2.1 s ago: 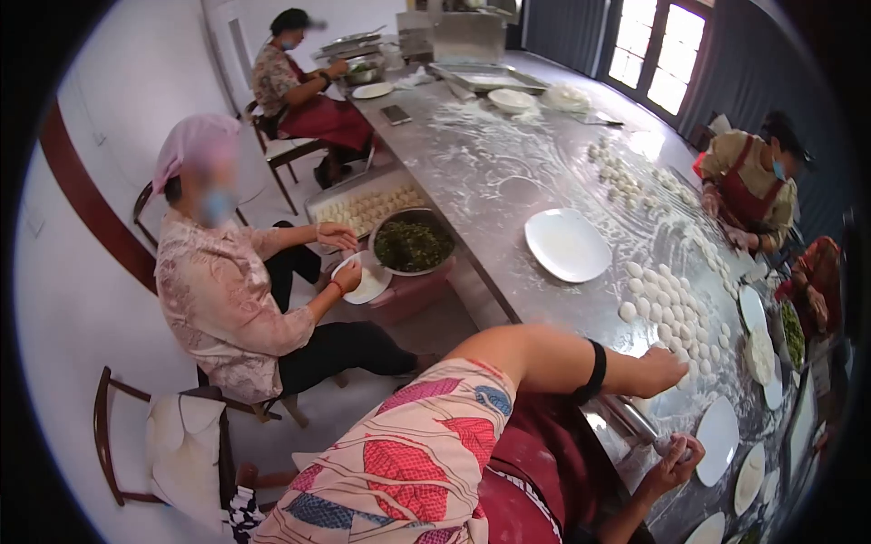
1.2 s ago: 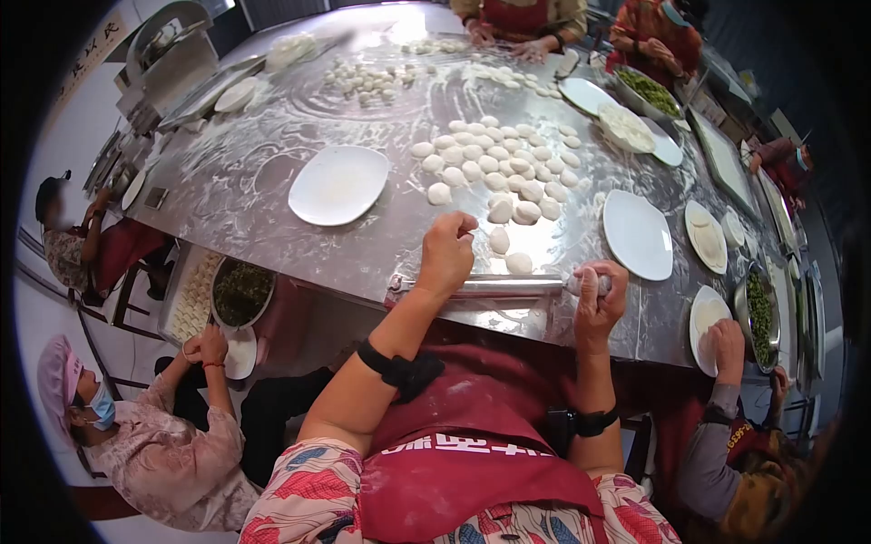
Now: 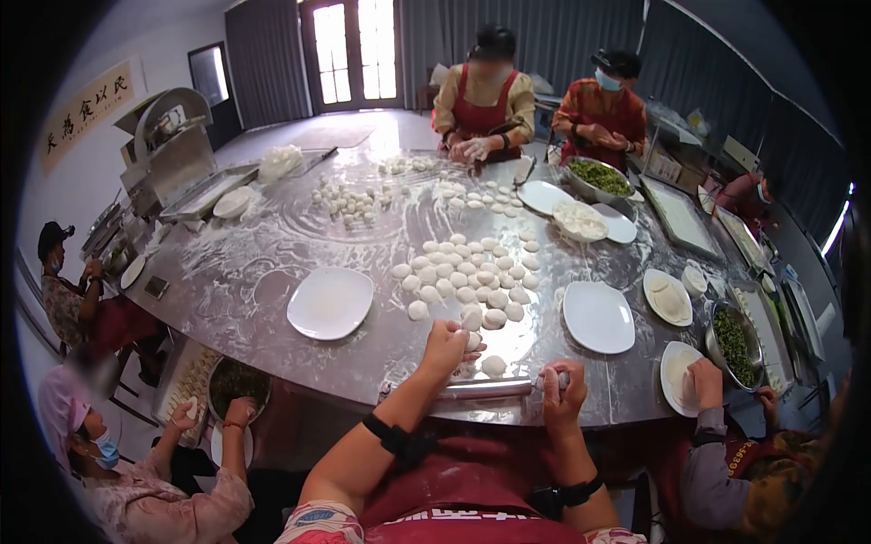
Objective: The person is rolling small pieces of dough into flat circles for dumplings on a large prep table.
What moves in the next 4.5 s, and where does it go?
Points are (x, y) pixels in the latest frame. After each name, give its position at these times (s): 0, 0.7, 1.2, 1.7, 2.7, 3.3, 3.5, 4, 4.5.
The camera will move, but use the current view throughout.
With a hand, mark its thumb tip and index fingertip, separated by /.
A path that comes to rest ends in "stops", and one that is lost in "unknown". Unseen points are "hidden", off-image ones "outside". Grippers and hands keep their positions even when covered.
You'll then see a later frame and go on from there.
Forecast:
small white dough piece: (418, 310) (418, 310) (418, 310) (418, 310) (424, 318) (461, 339) (460, 339) (476, 343) (477, 376)
small white dough piece: (494, 364) (494, 364) (494, 364) (492, 360) (484, 332) stops
left hand: (467, 334)/(467, 332) (470, 339)/(471, 332) (468, 337)/(476, 336) (500, 368)/(502, 366) (424, 325)/(415, 305) (466, 330)/(474, 330) (467, 337)/(474, 336) (478, 343)/(476, 344) (473, 369)/(474, 363)
right hand: (549, 368)/(555, 369) (548, 367)/(555, 367) (549, 370)/(554, 368) (549, 369)/(556, 368) (550, 367)/(555, 366) (550, 369)/(555, 368) (549, 369)/(555, 367) (550, 371)/(556, 369) (540, 348)/(547, 354)

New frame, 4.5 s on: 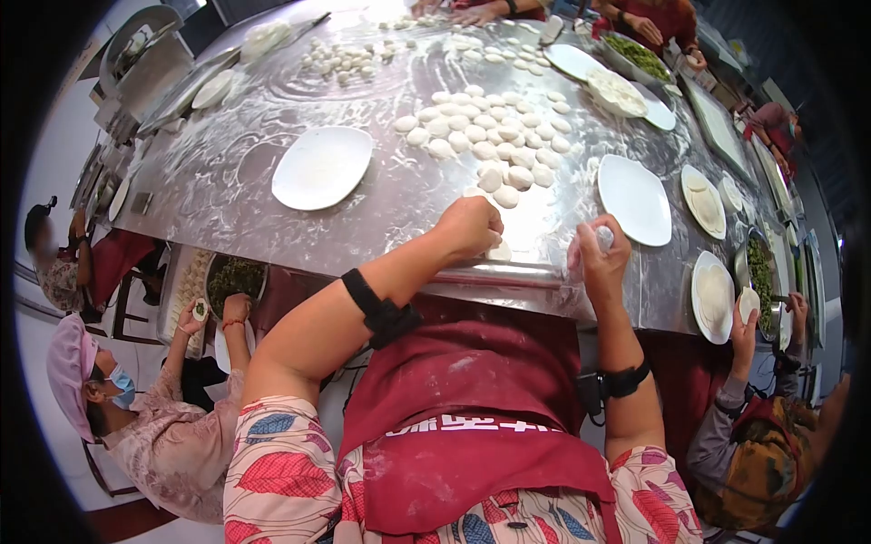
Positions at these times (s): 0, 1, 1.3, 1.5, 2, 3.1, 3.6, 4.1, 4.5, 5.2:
steel dough roller with handle: (493, 275) (492, 273) (494, 280) (494, 287) (495, 287) (499, 291) (495, 255) (499, 249) (499, 262) (498, 279)
small white dough piece: (497, 250) (503, 252) (500, 247) (508, 252) (505, 251) (542, 269) (511, 233) (510, 231) (517, 245) (514, 251)
left hand: (493, 240)/(494, 233) (495, 245)/(494, 238) (503, 240)/(503, 233) (498, 240)/(497, 234) (498, 233)/(498, 230) (545, 258)/(540, 249) (505, 232)/(498, 228) (510, 229)/(502, 229) (511, 239)/(506, 239) (508, 240)/(508, 238)
right hand: (577, 224)/(584, 233) (577, 225)/(586, 233) (579, 231)/(589, 239) (583, 253)/(589, 260) (579, 253)/(590, 260) (581, 257)/(591, 264) (561, 189)/(574, 194) (566, 189)/(577, 193) (576, 202)/(587, 208) (576, 227)/(588, 233)

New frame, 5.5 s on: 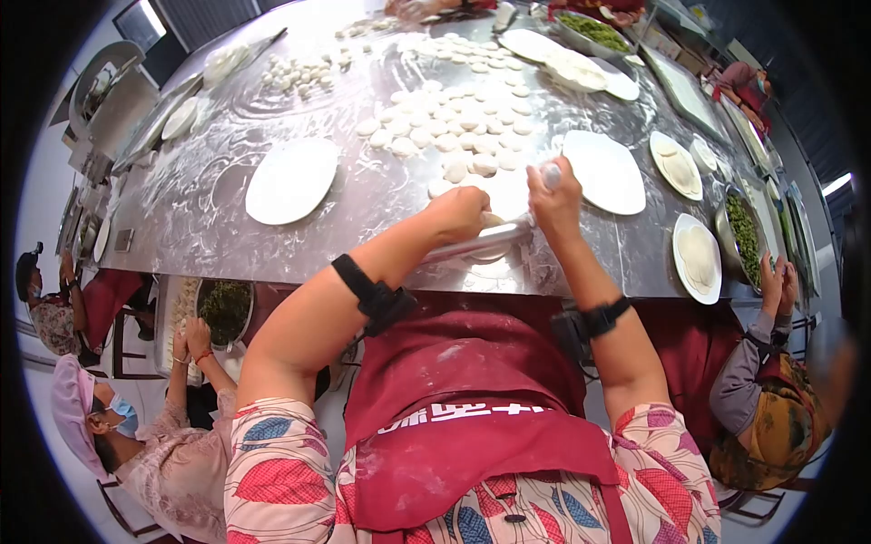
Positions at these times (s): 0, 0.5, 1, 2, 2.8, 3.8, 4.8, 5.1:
steel dough roller with handle: (474, 243) (473, 242) (475, 241) (454, 265) (458, 262) (475, 239) (472, 272) (471, 240)
white squarish plate: (293, 180) (293, 180) (293, 180) (293, 180) (337, 187) stops
small white dough piece: (490, 220) (491, 219) (487, 219) (383, 172) (335, 190) stops
small white dough piece: (440, 189) (440, 189) (440, 189) (440, 189) (440, 189) hidden (478, 238) (480, 234)
left hand: (484, 219)/(480, 218) (484, 217)/(479, 214) (484, 217)/(481, 215) (367, 167)/(367, 162) (302, 181)/(294, 162) (482, 220)/(482, 215) (474, 226)/(473, 222) (480, 220)/(479, 216)
right hand: (528, 171)/(543, 172) (527, 168)/(539, 172) (528, 170)/(542, 173) (549, 212)/(560, 218) (548, 209)/(560, 215) (526, 172)/(539, 177) (550, 217)/(561, 217) (534, 173)/(543, 173)

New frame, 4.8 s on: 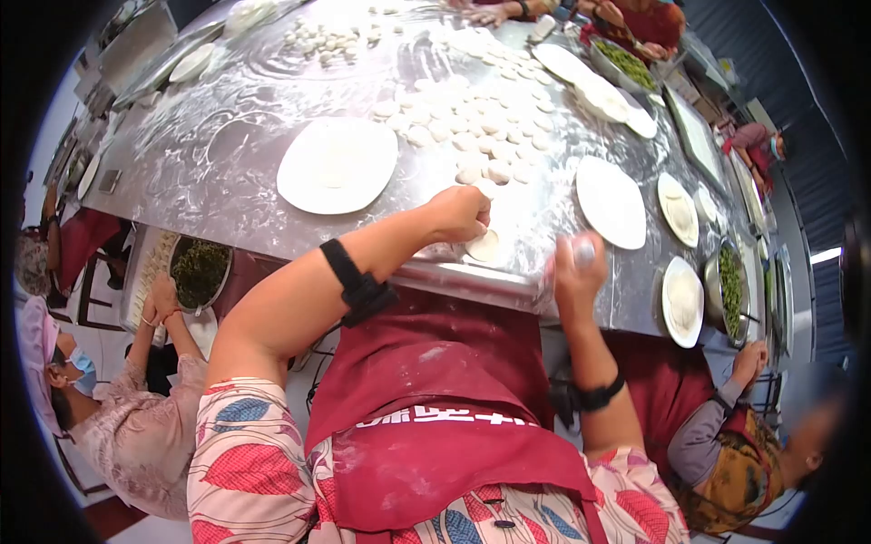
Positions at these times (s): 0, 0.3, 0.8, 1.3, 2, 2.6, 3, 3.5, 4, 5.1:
steel dough roller with handle: (470, 279) (474, 246) (471, 255) (468, 262) (468, 263) (475, 245) (471, 259) (470, 252) (473, 285) (469, 281)
small white dough piece: (482, 245) (485, 242) (489, 236) (491, 238) (493, 242) (494, 226) (492, 240) (489, 235) (481, 246) (339, 163)
left hand: (480, 233)/(480, 228) (487, 228)/(486, 223) (490, 236)/(485, 232) (487, 230)/(481, 229) (484, 239)/(484, 235) (489, 227)/(486, 224) (486, 235)/(482, 231) (477, 228)/(475, 224) (476, 231)/(470, 226) (472, 175)/(456, 158)
right hand: (559, 238)/(569, 241) (550, 192)/(559, 193) (553, 201)/(564, 205) (556, 214)/(567, 219) (556, 216)/(566, 223) (545, 189)/(558, 194) (553, 210)/(565, 217) (551, 200)/(563, 207) (560, 258)/(571, 266) (561, 250)/(570, 260)

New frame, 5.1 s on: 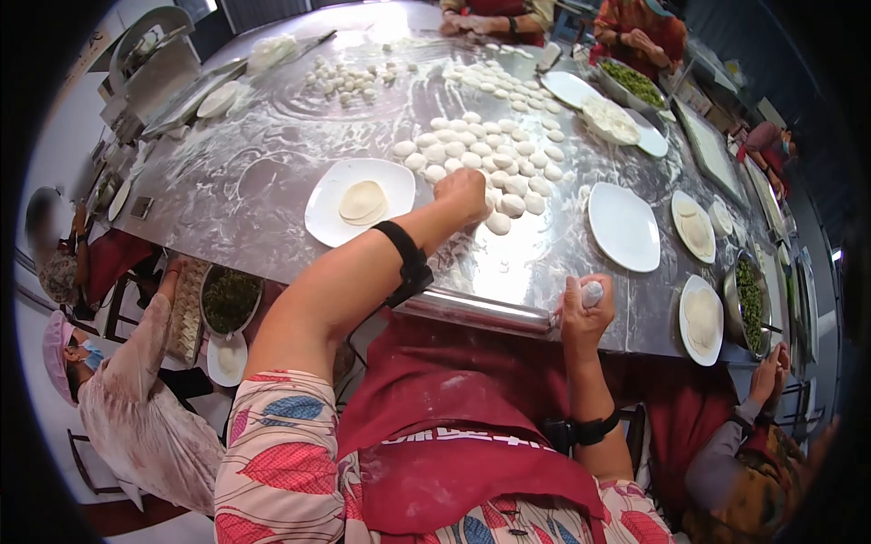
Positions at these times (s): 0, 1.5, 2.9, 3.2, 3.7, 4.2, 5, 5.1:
steel dough roller with handle: (483, 311) (487, 284) (486, 301) (491, 273) (491, 273) (490, 275) (484, 311) (488, 278)
small white dough piece: (487, 199) hidden (500, 276) (505, 258) hidden hidden (495, 280) (496, 262)
left hand: (486, 210)/(471, 194) (499, 265)/(497, 260) (497, 264)/(494, 260) (502, 258)/(498, 255) (504, 255)/(499, 253) (507, 262)/(504, 256) (492, 262)/(491, 263) (493, 255)/(490, 254)
right hand: (570, 278)/(579, 287) (562, 228)/(573, 233) (566, 261)/(576, 266) (552, 217)/(565, 216) (552, 212)/(565, 215) (553, 216)/(565, 215) (568, 267)/(577, 276) (557, 221)/(569, 221)

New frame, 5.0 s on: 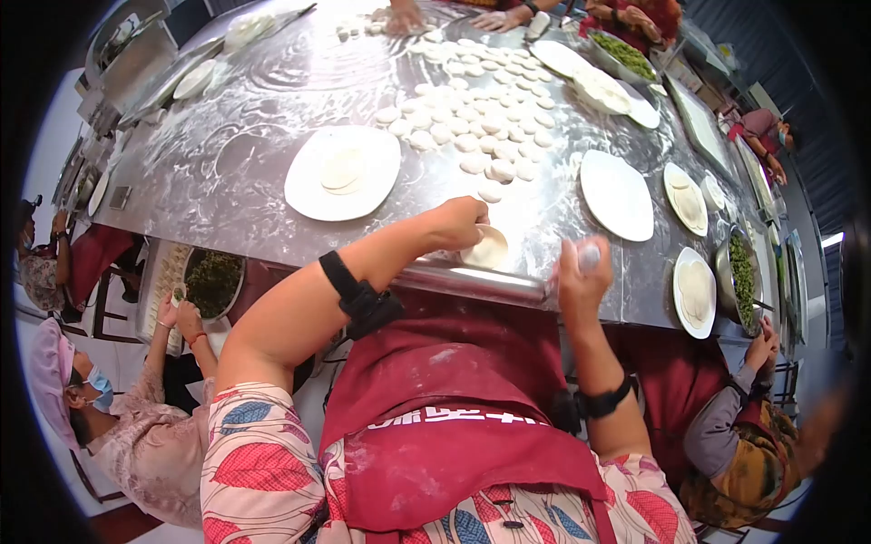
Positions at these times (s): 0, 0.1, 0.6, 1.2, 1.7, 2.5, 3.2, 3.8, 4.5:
steel dough roller with handle: (476, 280) (478, 246) (459, 278) (480, 278) (479, 283) (485, 248) (480, 262) stops
small white dough piece: (490, 193) (490, 193) (490, 193) (492, 193) (482, 236) (490, 240) (497, 242) (499, 236) (506, 238)
small white dough piece: (486, 248) (487, 230) (436, 203) (352, 171) stops
left hand: (483, 229)/(481, 230) (484, 222)/(480, 221) (434, 197)/(433, 193) (492, 184)/(471, 178) (490, 233)/(481, 216) (493, 229)/(491, 226) (482, 237)/(480, 233) (495, 234)/(490, 231) (496, 235)/(493, 234)
right hand: (564, 234)/(573, 243) (550, 187)/(563, 187) (565, 239)/(575, 247) (565, 237)/(576, 246) (564, 247)/(575, 255) (554, 194)/(565, 197) (558, 212)/(570, 213) (555, 200)/(567, 202) (556, 201)/(569, 203)

